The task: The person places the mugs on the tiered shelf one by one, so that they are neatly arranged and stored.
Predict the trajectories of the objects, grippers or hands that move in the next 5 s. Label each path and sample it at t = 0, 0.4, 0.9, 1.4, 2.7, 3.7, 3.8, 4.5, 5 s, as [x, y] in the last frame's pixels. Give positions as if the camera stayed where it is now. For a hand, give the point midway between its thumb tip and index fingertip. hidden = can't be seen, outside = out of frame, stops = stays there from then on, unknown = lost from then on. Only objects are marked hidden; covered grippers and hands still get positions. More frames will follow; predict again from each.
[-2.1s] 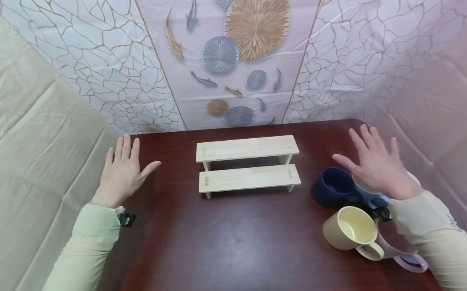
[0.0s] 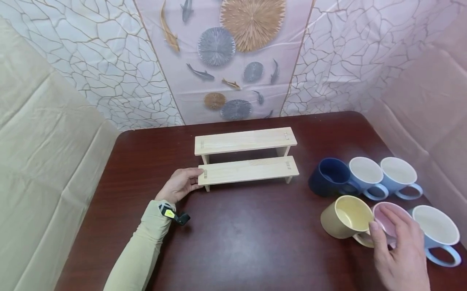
yellow mug: [347, 217] [347, 217] [347, 217] [348, 217] [343, 217] [340, 216] stops
right hand: [378, 213] [386, 220] [395, 233] [382, 240] [361, 236] [347, 235] [346, 236] [335, 241] [335, 242]

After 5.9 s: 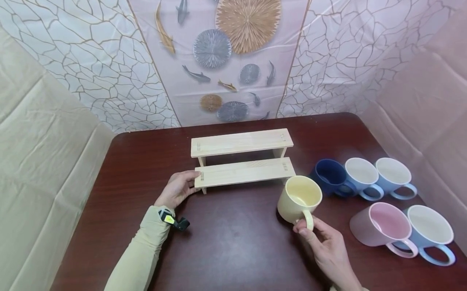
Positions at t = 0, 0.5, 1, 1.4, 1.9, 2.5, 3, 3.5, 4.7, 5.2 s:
yellow mug: [300, 200] [286, 177] [271, 161] [252, 149] [236, 135] [214, 132] [209, 130] stops
right hand: [301, 225] [289, 204] [275, 188] [258, 173] [239, 157] [219, 153] [214, 149] [211, 149] [215, 150] [288, 170]

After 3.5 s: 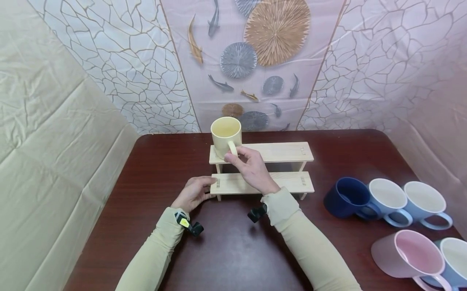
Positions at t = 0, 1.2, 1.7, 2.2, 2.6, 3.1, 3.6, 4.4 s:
right hand: [230, 156] [235, 158] [308, 185] outside [461, 278] [421, 278] [394, 280] [403, 285]

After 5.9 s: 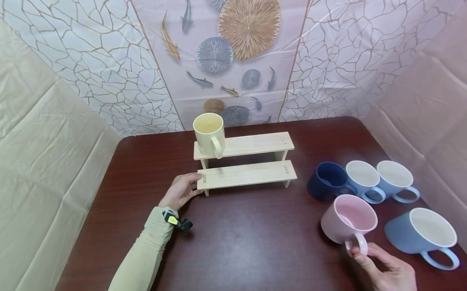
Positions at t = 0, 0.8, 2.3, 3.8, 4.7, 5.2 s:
pink mug: [349, 220] [286, 178] [246, 128] stops
right hand: [355, 247] [298, 200] [252, 146] [260, 148] unknown

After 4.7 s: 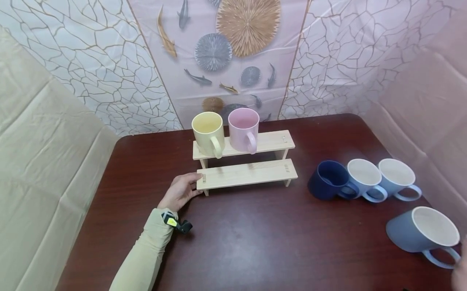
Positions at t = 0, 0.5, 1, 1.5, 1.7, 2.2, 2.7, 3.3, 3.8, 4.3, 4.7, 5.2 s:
light blue mug with white interior: [422, 230] [419, 230] [414, 229] [410, 228] [408, 227] [403, 227] [399, 207] [322, 152] [309, 139] [299, 133] [289, 126] [281, 125]

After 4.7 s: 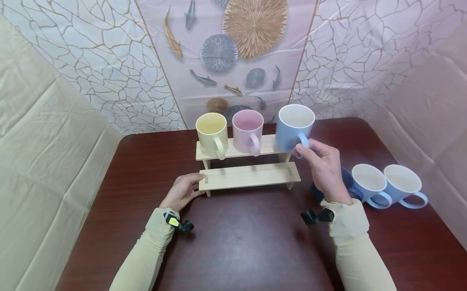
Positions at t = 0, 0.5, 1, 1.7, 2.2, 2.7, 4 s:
light blue mug with white interior: [294, 129] [286, 128] stops
right hand: [300, 146] [293, 143] [288, 143] [289, 144] [294, 142] [295, 141] [371, 200]

